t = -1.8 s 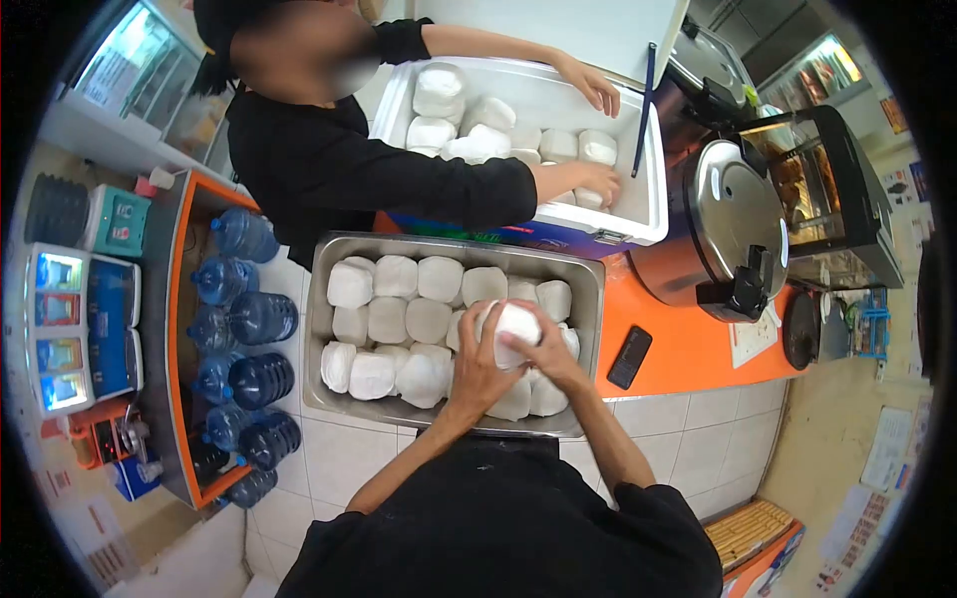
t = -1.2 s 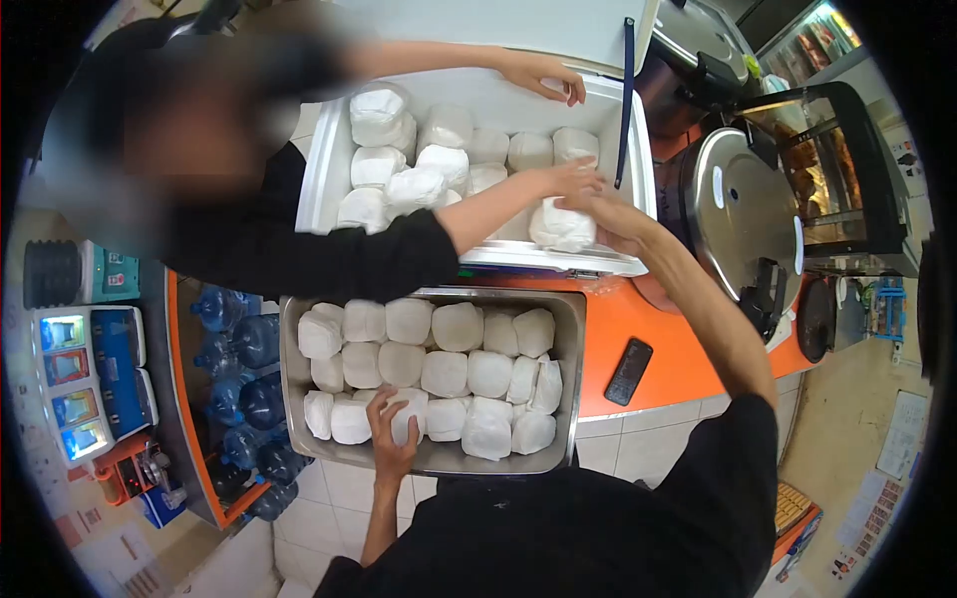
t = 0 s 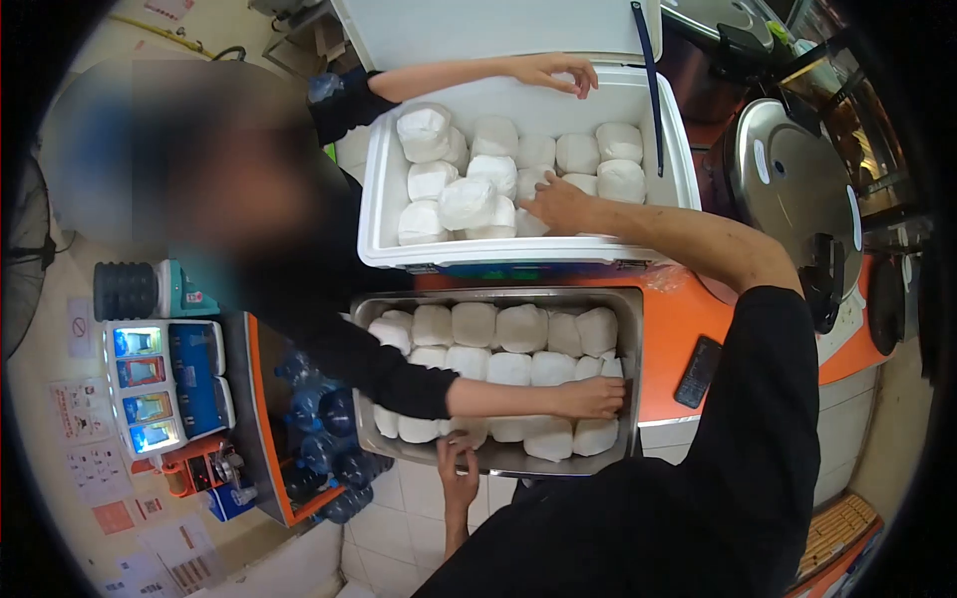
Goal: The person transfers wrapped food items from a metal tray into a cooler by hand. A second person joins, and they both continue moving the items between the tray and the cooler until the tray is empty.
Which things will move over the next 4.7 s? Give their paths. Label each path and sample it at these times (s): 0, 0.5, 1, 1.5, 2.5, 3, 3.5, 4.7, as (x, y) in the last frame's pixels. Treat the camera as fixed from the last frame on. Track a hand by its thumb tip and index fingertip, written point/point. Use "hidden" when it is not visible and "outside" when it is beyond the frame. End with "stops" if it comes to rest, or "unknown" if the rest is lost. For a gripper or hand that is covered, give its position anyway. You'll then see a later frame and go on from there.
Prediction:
white wrapped food packet: (520, 327) (520, 327) (520, 327) (520, 326) (625, 214) hidden hidden hidden
white wrapped food packet: (465, 432) (463, 428) (465, 417) (467, 421) (529, 385) (632, 261) (724, 189) (522, 221)
left hand: (469, 449)/(470, 446) (470, 462)/(472, 456) (469, 448)/(465, 437) (486, 445)/(466, 405) (504, 393)/(492, 359) (608, 251)/(590, 228) (619, 199)/(607, 185) (442, 461)/(437, 458)
right hand: (538, 228)/(532, 199) (458, 140)/(497, 128) (502, 150)/(514, 148) (513, 332)/(539, 308) (629, 234)/(606, 219) (683, 216)/(655, 192) (728, 195)/(712, 145) (592, 456)/(611, 461)

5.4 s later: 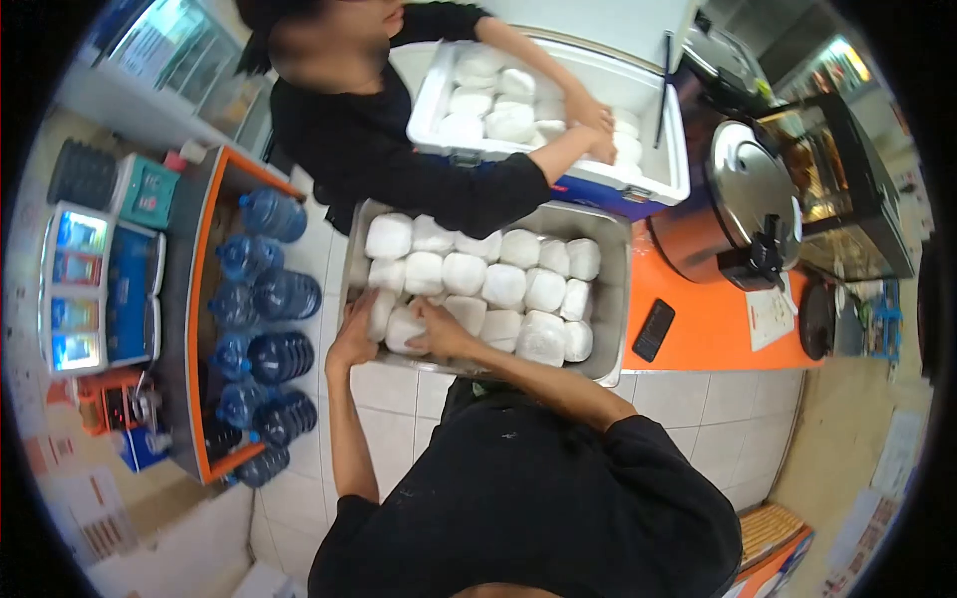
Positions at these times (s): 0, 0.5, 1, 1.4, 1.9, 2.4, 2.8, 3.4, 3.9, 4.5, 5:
white wrapped food packet: (407, 329) (671, 219) (570, 92) (547, 97) (552, 102) stops
white wrapped food packet: (380, 315) (390, 312) (516, 252) (570, 111) (543, 141) (555, 134) stops
white wrapped food packet: (389, 235) (389, 235) (389, 235) (389, 235) (389, 235) (389, 235) (389, 235) (389, 235) (395, 238) (589, 136) (592, 129)
white wrapped food packet: hidden hidden hidden hidden hidden hidden hidden hidden (377, 290) (396, 285) (433, 275)
left hand: (374, 341)/(375, 289) (394, 339)/(387, 285) (555, 261)/(530, 215) (575, 129)/(585, 90) (544, 156)/(559, 117) (565, 153)/(571, 105) (472, 279)/(471, 264) (416, 333)/(409, 292) (409, 288)/(376, 254) (407, 300)/(397, 261) (445, 293)/(434, 256)
right hand: (410, 344)/(418, 311) (677, 230)/(674, 195) (566, 89)/(566, 75) (544, 112)/(551, 89) (561, 128)/(563, 89) (571, 109)/(570, 92) (670, 228)/(669, 252) (426, 275)/(444, 249) (395, 260)/(416, 224) (589, 125)/(598, 116) (548, 165)/(544, 137)

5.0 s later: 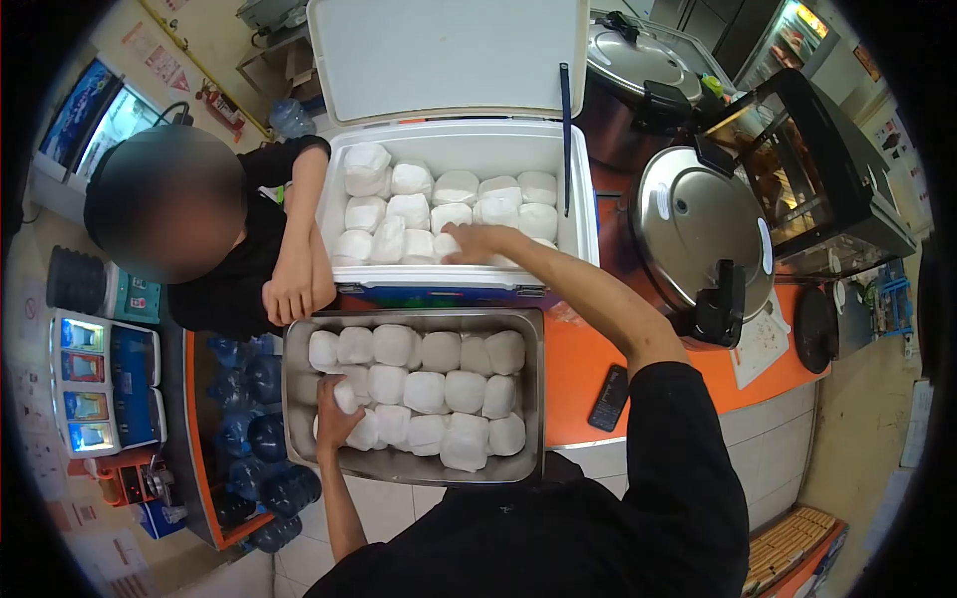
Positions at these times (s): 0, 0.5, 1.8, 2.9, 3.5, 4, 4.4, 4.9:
white wrapped food packet: (347, 396) (364, 426) (358, 463) (340, 477) (449, 302) (568, 200) (595, 227) (617, 267)
white wrapped food packet: (389, 239) (389, 239) (408, 231) (361, 210) stops
left hand: (362, 410)/(345, 379) (388, 435)/(364, 405) (379, 470)/(361, 444) (359, 480)/(337, 456) (389, 311)/(413, 282) (516, 203)/(494, 177) (511, 213)/(495, 180) (516, 206)/(500, 167)
right hand: (445, 267)/(444, 230) (440, 266)/(442, 235) (385, 223)/(405, 218) (386, 192)/(423, 187) (445, 325)/(446, 267) (558, 208)/(569, 174) (592, 237)/(600, 201) (616, 272)/(629, 242)

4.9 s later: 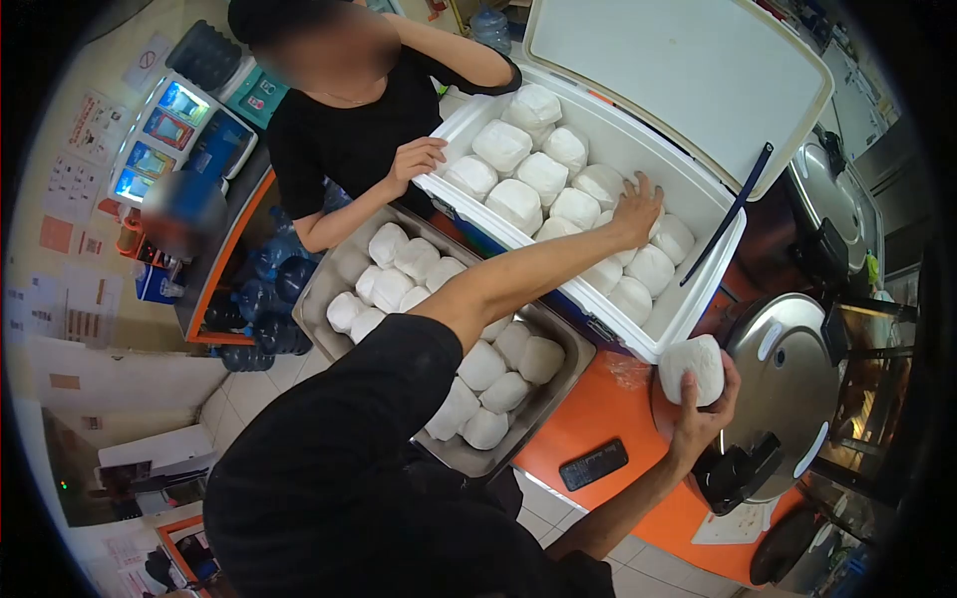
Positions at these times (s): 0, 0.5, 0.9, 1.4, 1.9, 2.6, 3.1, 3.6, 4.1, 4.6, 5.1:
white wrapped food packet: (691, 371) (696, 396) (701, 331) (648, 225) (671, 256) (687, 223) (673, 226) (678, 233) stops
white wrapped food packet: hidden hidden (448, 340) (448, 340) (448, 340) (448, 340) (448, 340) (456, 329) (459, 303) (625, 236) (619, 231)
white wrapped food packet: hidden hidden hidden hidden hidden hidden hidden (375, 328) (371, 345) (531, 285) (644, 294)
left hand: (644, 240)/(654, 195) (652, 257)/(636, 218) (433, 240)/(453, 217) (584, 246)/(582, 221) (566, 252)/(578, 203) (564, 222)/(579, 196) (378, 309)/(388, 289) (384, 344)/(374, 307) (363, 361)/(372, 330) (532, 291)/(547, 237) (647, 316)/(651, 274)
right hand: (687, 375)/(718, 357) (702, 401)/(725, 381) (694, 325)/(722, 311) (621, 216)/(653, 204) (662, 252)/(686, 235) (680, 214)/(702, 203) (651, 226)/(659, 206) (414, 310)/(455, 309) (451, 314)/(497, 291) (638, 260)/(647, 231) (679, 247)/(682, 227)

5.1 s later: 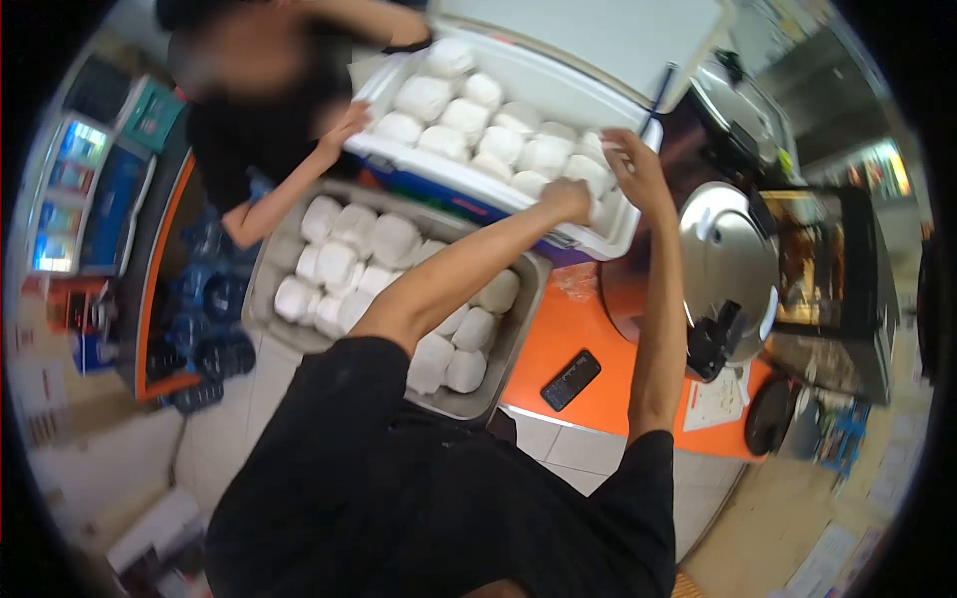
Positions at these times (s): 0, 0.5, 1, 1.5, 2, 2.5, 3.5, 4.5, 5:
white wrapped food packet: (395, 239) (395, 239) (390, 238) (568, 115) (568, 130) (561, 128) (561, 128) (561, 128) hidden
white wrapped food packet: (321, 218) (321, 218) (329, 210) (318, 215) (535, 123) (526, 140) hidden hidden hidden
white wrapped food packet: hidden hidden hidden hidden hidden hidden (497, 188) (576, 189) hidden
white wrapped food packet: (338, 265) (338, 265) (338, 265) (338, 265) (338, 265) (338, 265) (333, 286) (524, 110) (522, 116)
left hand: (589, 224)/(582, 188) (329, 230)/(310, 218) (324, 204)/(319, 208) (317, 216)/(298, 210) (530, 130)/(518, 100) (558, 195)/(556, 143) (316, 269)/(352, 257) (549, 120)/(522, 82) (548, 135)/(526, 123)
right hand: (609, 155)/(608, 138) (471, 308)/(475, 298) (372, 234)/(414, 220) (548, 119)/(561, 102) (555, 138)/(563, 100) (588, 260)/(604, 234) (475, 214)/(510, 156) (591, 274)/(598, 267) (572, 252)/(578, 247)

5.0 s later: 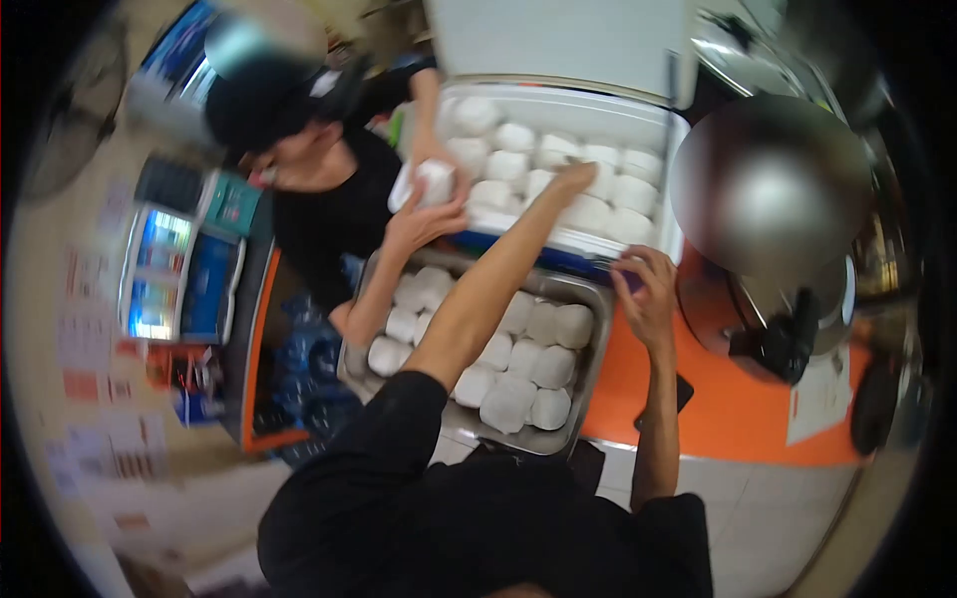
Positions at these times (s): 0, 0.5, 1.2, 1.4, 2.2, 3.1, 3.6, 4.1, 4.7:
white wrapped food packet: (508, 402) (508, 402) (517, 402) (616, 312) (544, 182) stops
white wrapped food packet: hidden (432, 373) (438, 370) (452, 381) (457, 247) (532, 207) stops
white wrapped food packet: hidden hidden hidden hidden hidden hidden hidden (492, 391) (614, 183)
left hand: (586, 164)/(565, 158) (466, 417)/(470, 410) (452, 390)/(453, 345) (452, 399)/(444, 367) (479, 276)/(448, 228) (550, 206)/(537, 192) (474, 448)/(472, 451) (479, 411)/(488, 375) (444, 408)/(464, 363)
right hand: (618, 277)/(622, 270) (531, 390)/(546, 376) (513, 397)/(534, 377) (621, 306)/(633, 277) (547, 183)/(530, 163) (723, 314)/(720, 301) (623, 399)/(622, 406) (490, 412)/(510, 372) (606, 213)/(615, 164)

